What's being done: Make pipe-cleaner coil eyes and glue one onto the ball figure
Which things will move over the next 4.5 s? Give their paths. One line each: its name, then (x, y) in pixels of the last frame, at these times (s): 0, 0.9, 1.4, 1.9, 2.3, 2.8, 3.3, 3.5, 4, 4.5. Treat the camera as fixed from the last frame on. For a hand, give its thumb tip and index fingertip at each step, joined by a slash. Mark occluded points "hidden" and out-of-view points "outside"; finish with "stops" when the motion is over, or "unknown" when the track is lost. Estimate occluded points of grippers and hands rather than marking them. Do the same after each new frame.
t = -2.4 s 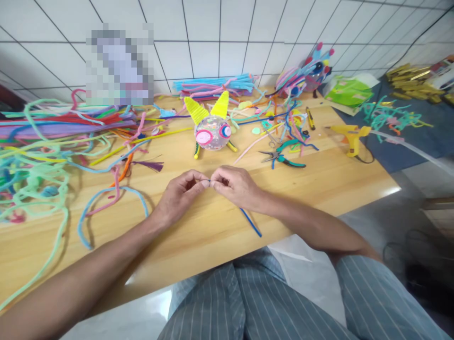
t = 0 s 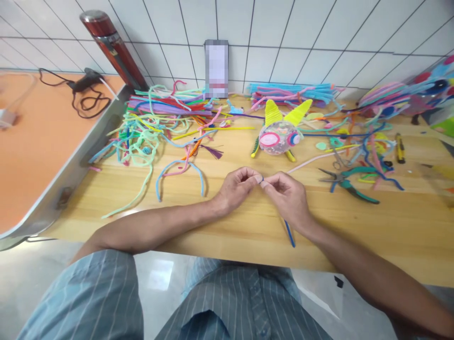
left hand: (267, 177)/(259, 181) (271, 181)/(263, 184) (271, 186)/(261, 187) (273, 186)/(263, 183) (270, 180)/(260, 179) (270, 185)/(263, 183) (267, 179)/(260, 179) (269, 180)/(262, 183) (267, 181)/(259, 184) (263, 181)/(259, 183)

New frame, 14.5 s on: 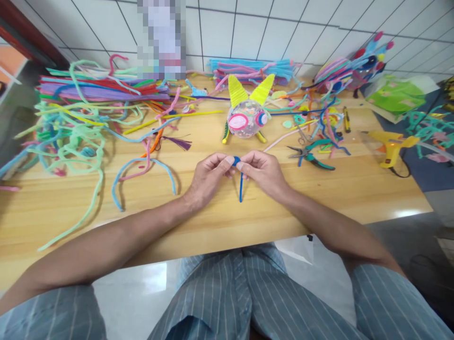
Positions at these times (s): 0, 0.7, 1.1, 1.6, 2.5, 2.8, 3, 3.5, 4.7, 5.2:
right hand: (232, 165)/(240, 166) (237, 162)/(240, 162) stops

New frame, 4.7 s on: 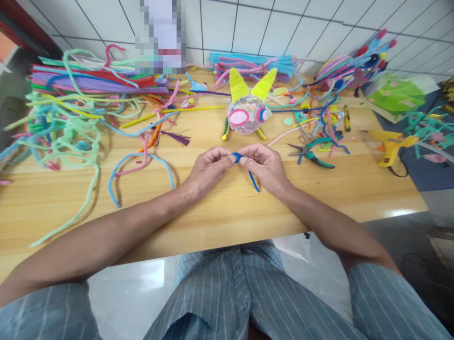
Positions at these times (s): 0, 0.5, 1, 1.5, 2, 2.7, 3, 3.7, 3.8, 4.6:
dark blue pipe cleaner with coiled end: (237, 158) (236, 156) (238, 159) (244, 152) (253, 147) (239, 161) (239, 161) (239, 160) (239, 160) (239, 167)
left hand: (239, 159)/(231, 162) (238, 157)/(232, 160) (239, 156)/(233, 163) (240, 158)/(234, 165) (238, 156)/(234, 160) (242, 162)/(233, 162) (239, 162)/(231, 163) (244, 160)/(233, 161) (243, 160)/(233, 162) (244, 165)/(236, 170)
right hand: (237, 161)/(239, 156) (236, 159)/(239, 155) (236, 161)/(240, 156) (246, 155)/(249, 149) (254, 149)/(261, 140) (244, 161)/(243, 155) (243, 162)/(242, 157) (241, 163)/(242, 157) (240, 163)/(242, 157) (241, 169)/(241, 160)

